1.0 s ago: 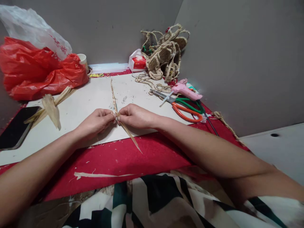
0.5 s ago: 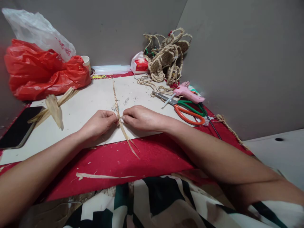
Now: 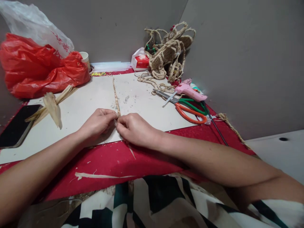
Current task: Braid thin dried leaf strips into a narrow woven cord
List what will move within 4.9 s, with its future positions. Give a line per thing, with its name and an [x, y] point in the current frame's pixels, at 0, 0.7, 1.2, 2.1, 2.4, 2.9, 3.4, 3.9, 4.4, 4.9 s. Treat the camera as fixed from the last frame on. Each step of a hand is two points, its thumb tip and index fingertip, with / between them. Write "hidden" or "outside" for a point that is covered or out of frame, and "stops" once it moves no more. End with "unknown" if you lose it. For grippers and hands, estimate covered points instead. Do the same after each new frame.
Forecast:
left hand: [120, 117]/[111, 124] [122, 114]/[119, 122] [119, 122]/[118, 127] [114, 115]/[116, 116] [118, 118]/[117, 125] [120, 117]/[117, 126] [120, 117]/[117, 126] [124, 118]/[116, 124] [122, 120]/[120, 125] [114, 119]/[111, 126]

